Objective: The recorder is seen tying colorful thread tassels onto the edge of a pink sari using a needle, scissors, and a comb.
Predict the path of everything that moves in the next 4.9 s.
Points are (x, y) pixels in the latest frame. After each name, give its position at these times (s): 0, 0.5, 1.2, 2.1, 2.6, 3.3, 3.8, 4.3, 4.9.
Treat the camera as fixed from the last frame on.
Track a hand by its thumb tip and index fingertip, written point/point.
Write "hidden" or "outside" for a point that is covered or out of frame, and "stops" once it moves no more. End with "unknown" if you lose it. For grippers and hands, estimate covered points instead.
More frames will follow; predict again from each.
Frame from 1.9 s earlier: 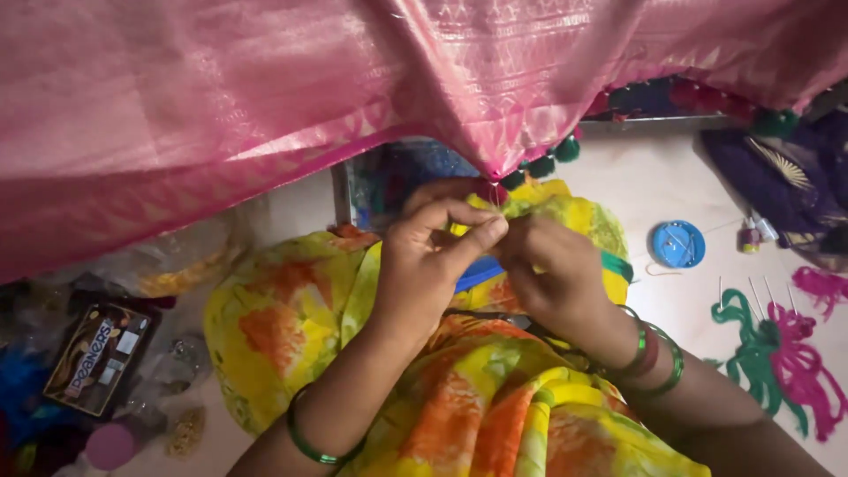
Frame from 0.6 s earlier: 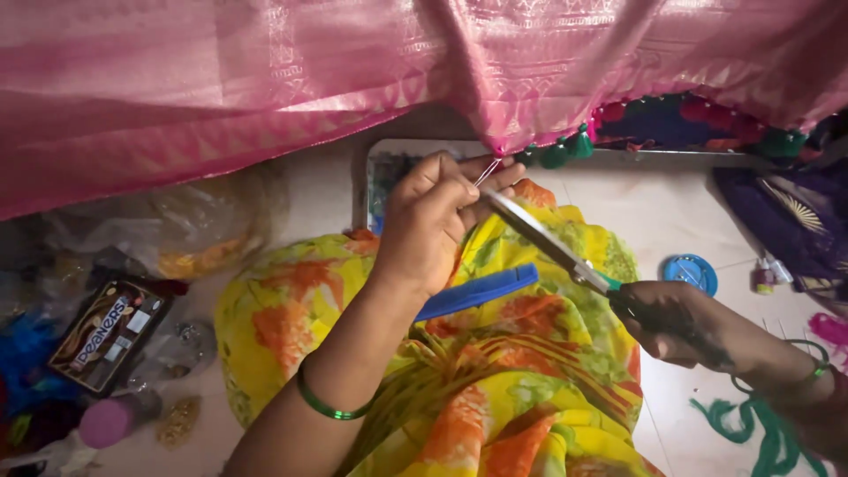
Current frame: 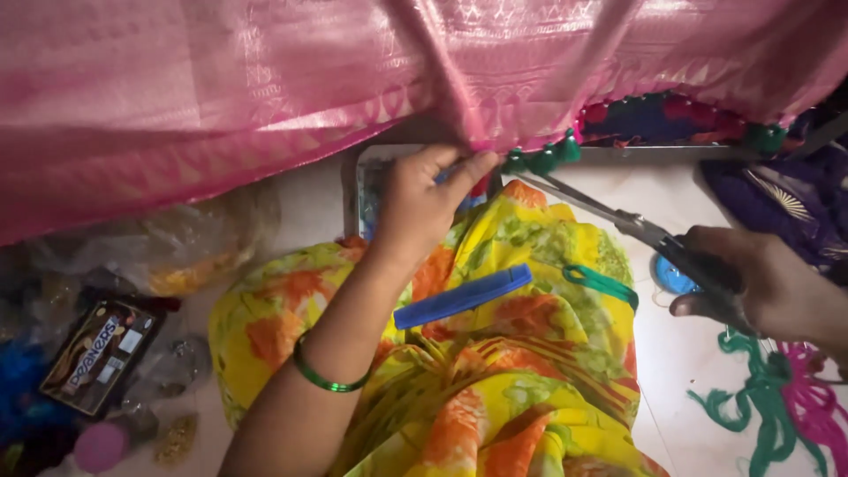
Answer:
black-handled scissors: (636, 228) (591, 185) (611, 234) (541, 352) stops
pink sari: (398, 69) (407, 68) (425, 78) (425, 78) (434, 87) (410, 57) (424, 65) (439, 62) (390, 85)
small pink thread offcut: hidden hidden hidden (530, 245) (523, 280) stops
left hand: (488, 163)/(490, 160) (482, 184)/(489, 184) (461, 213)/(465, 216) (429, 215)/(415, 169) (294, 212)/(313, 222) outside outside (385, 43)/outside (529, 167)/(520, 129)
right hand: (669, 315)/(681, 276) (639, 262)/(651, 200) (652, 295)/(670, 272) (556, 271)/(551, 270) (788, 176)/(776, 164) unknown

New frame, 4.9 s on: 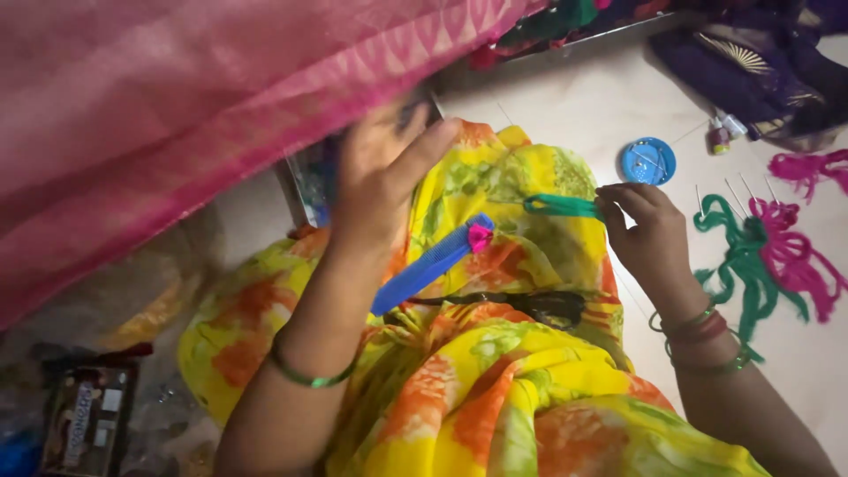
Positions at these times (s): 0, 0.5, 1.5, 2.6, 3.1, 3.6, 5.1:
pink sari: (252, 86) (302, 62) (215, 79) stops
short green thread loop: (564, 207) (547, 215) (572, 213) stops
green thread bunch with needles: (739, 265) (739, 265) (739, 265) (698, 262) (690, 277) stops
pink thread bunch with needles: (795, 258) (795, 258) (800, 230) (783, 264) (735, 246) (708, 249) (711, 264)
left hand: (441, 134)/(422, 91) (455, 67)/(471, 106) (414, 175)/(415, 163) (422, 189)/(425, 185) (403, 199)/(406, 194) (422, 192)/(426, 187) (648, 213)/(651, 162)
right hand: (605, 201)/(600, 192) (553, 208)/(545, 198) (763, 236)/(764, 233) (659, 207)/(677, 198) (711, 221)/(716, 221) (727, 236)/(723, 230) (769, 166)/(756, 155)

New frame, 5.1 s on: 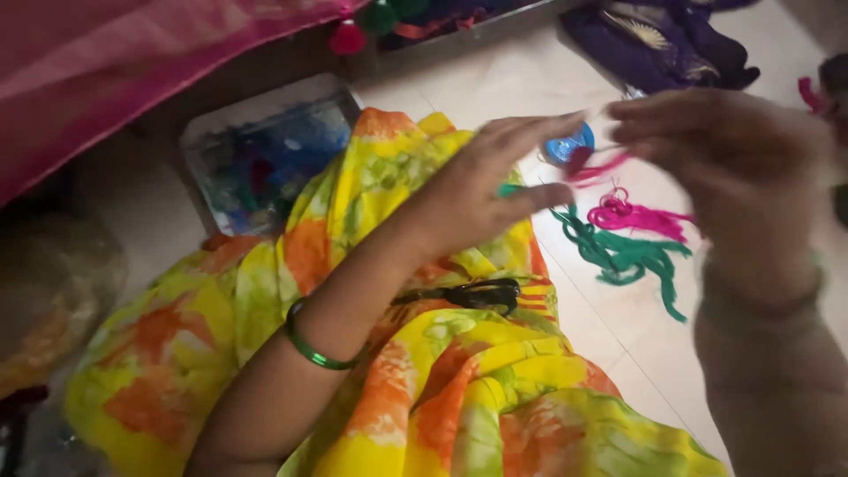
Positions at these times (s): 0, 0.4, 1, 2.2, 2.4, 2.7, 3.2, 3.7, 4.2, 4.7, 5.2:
blue comb: (372, 261) (372, 261) (372, 261) (372, 261) (372, 261) (372, 261) (372, 261) (381, 254) (591, 75) (628, 152) (551, 181)
pink thread strand with needle: (599, 164) (570, 109) (541, 114) (505, 129) (486, 136) (388, 130) (301, 154) (280, 176) (415, 164) (513, 155) (470, 184)
left hand: (559, 188)/(559, 135) (414, 224)/(419, 238) (388, 225)/(394, 208) (510, 72)/(520, 62) (521, 58)/(507, 38) (395, 47)/(399, 41) (299, 90)/(304, 79) (275, 130)/(279, 122) (408, 134)/(412, 124) (432, 147)/(433, 143) (413, 197)/(418, 196)
right hand: (663, 132)/(654, 122) (813, 7)/(759, 12) outside (558, 10)/(559, 6) outside/(542, 8) (460, 200)/(453, 188) (462, 221)/(452, 212) (433, 211)/(420, 203) (567, 78)/(566, 77) (607, 165)/(596, 161) (539, 178)/(538, 159)

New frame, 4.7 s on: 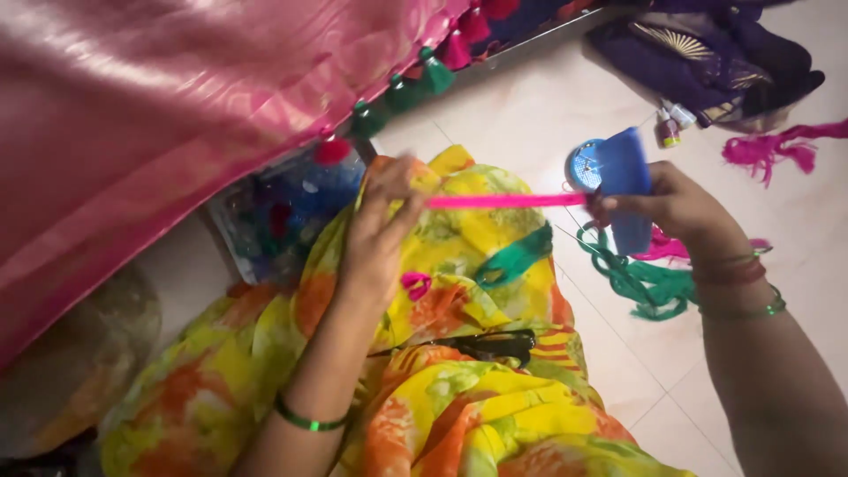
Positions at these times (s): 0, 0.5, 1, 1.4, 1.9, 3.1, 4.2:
blue comb: (627, 189) (554, 214) (542, 218) (572, 168) (542, 219) (550, 206) (433, 286)
pink thread strand with needle: (507, 201) (468, 230) (481, 216) (472, 217) (462, 233) (445, 234) (375, 248)
left hand: (424, 204)/(424, 199) (412, 246)/(418, 245) (432, 260)/(429, 267) (423, 262)/(422, 268) (404, 277)/(405, 284) (378, 270)/(379, 274) (394, 275)/(387, 258)
right hand: (607, 201)/(596, 197) (542, 211)/(539, 193) (534, 206)/(536, 198) (556, 166)/(570, 171) (534, 210)/(541, 206) (537, 209)/(539, 199) (392, 216)/(383, 214)

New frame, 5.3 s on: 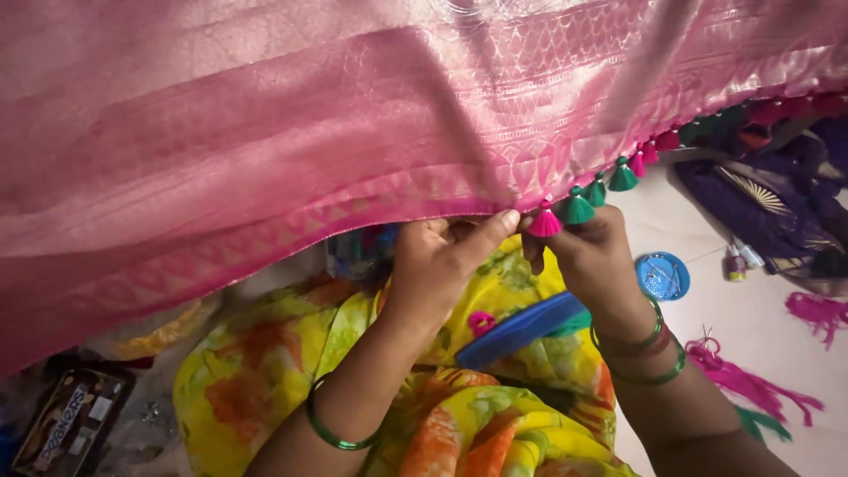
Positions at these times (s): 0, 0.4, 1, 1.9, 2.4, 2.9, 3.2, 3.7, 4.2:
blue comb: (523, 330) (523, 330) (523, 330) (523, 330) (523, 330) (523, 330) (523, 330) (523, 330) (506, 342)
pink sari: (384, 119) (381, 120) (359, 123) (344, 117) (358, 127) (372, 131) (347, 109) (355, 115) (302, 160)
pink thread strand with needle: hidden hidden hidden (508, 203) (605, 120) (593, 283) (486, 265) (485, 241) (474, 244)
left hand: (505, 221)/(502, 196) (502, 230)/(503, 209) (511, 208)/(520, 216) (493, 185)/(510, 171) (491, 194)/(500, 180) (498, 233)/(504, 208) (492, 213)/(510, 215) (472, 239)/(472, 227) (494, 187)/(497, 182)
right hand: (534, 224)/(527, 225) (534, 231)/(528, 227) (583, 200)/(606, 194) (592, 108)/(606, 111) unknown

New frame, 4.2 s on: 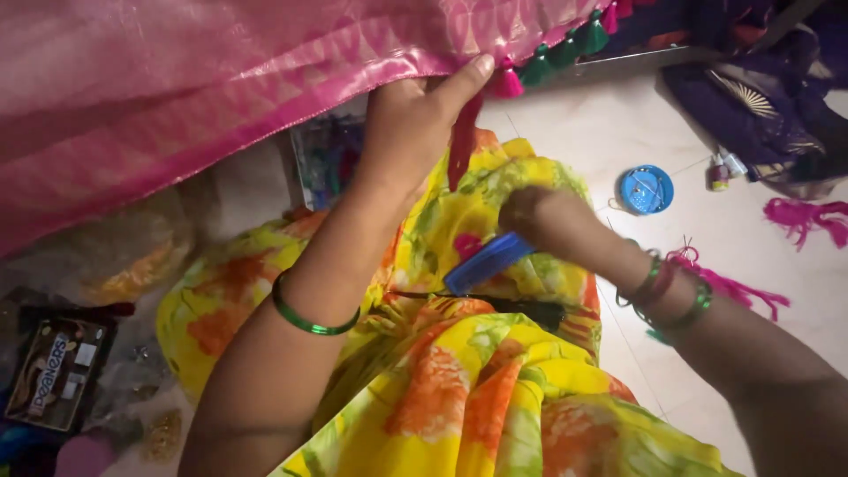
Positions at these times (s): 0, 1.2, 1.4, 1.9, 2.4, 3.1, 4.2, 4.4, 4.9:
blue comb: (501, 256) (617, 138) (592, 114) (545, 197) (494, 246) stops
pink sari: (265, 60) outside outside (305, 20) outside outside (286, 16) stops
pink thread strand with needle: (462, 139) (470, 139) (456, 143) (454, 149) (473, 89) (483, 152) (484, 111) (489, 116) hidden
left hand: (483, 66)/(486, 63) (474, 67)/(486, 88) (478, 68)/(491, 93) (482, 63)/(495, 83) (478, 112)/(489, 113) (484, 100)/(496, 103) (468, 88)/(479, 88) (478, 90)/(490, 95) (488, 113)/(500, 120)
right hand: (511, 225)/(505, 220) (562, 167)/(533, 171) (560, 112)/(545, 108) (537, 220)/(512, 219) (483, 40)/(468, 73) (582, 33)/(576, 32) (847, 135)/(831, 114) (781, 124)/(777, 117) (499, 185)/(471, 128)

